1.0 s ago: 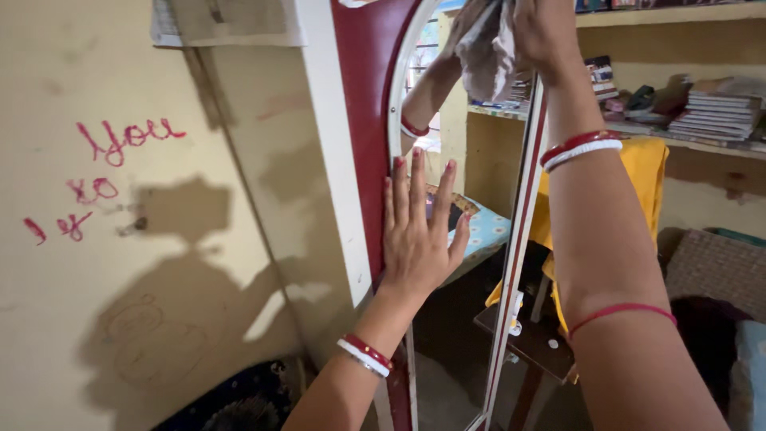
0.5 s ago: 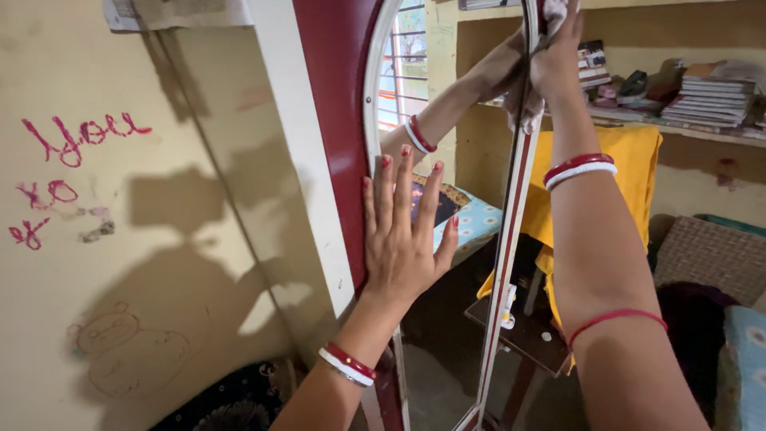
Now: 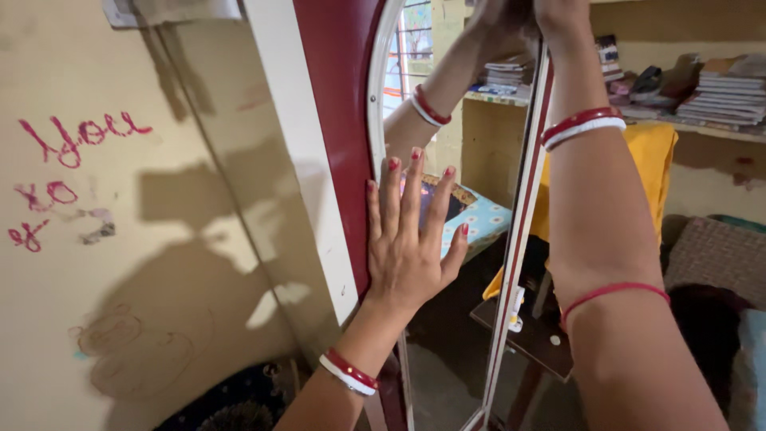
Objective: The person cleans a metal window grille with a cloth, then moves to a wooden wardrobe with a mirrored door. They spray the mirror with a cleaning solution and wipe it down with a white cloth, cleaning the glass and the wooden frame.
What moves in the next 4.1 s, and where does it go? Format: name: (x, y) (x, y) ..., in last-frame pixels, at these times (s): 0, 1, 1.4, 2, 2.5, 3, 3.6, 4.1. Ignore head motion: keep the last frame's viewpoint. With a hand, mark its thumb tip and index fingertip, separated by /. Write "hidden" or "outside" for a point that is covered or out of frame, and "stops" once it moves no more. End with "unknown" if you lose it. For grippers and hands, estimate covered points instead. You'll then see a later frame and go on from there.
white cleaning cloth: (549, 94) (541, 177) (530, 237) (506, 317) (377, 367) outside outside outside
left hand: (462, 224)/(447, 170) (460, 221)/(446, 169) (458, 221)/(446, 173) (476, 276)/(444, 200) outside/(359, 370) outside/(373, 430) outside outside
right hand: (563, 31)/(569, 7) (528, 207)/(538, 173) (516, 256)/(530, 231) (518, 322)/(514, 301) (337, 416)/(339, 369) outside/(389, 426) outside outside

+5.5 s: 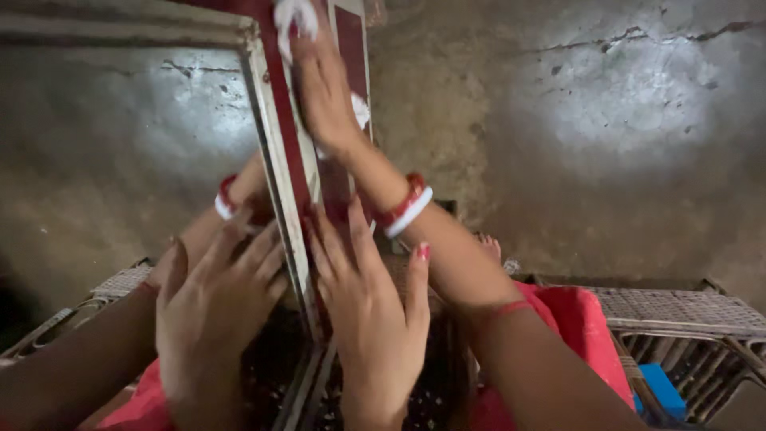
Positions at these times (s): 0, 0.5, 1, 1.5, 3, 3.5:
white cleaning cloth: (314, 54) (376, 125) (366, 210) (361, 141) outside hidden
left hand: (421, 249)/(350, 197) (404, 275)/(357, 215) (400, 264)/(360, 212) (398, 270)/(359, 213) outside unknown
right hand: (307, 48)/(309, 4) (372, 104)/(360, 124) (361, 221)/(353, 205) (357, 161)/(353, 143) outside unknown

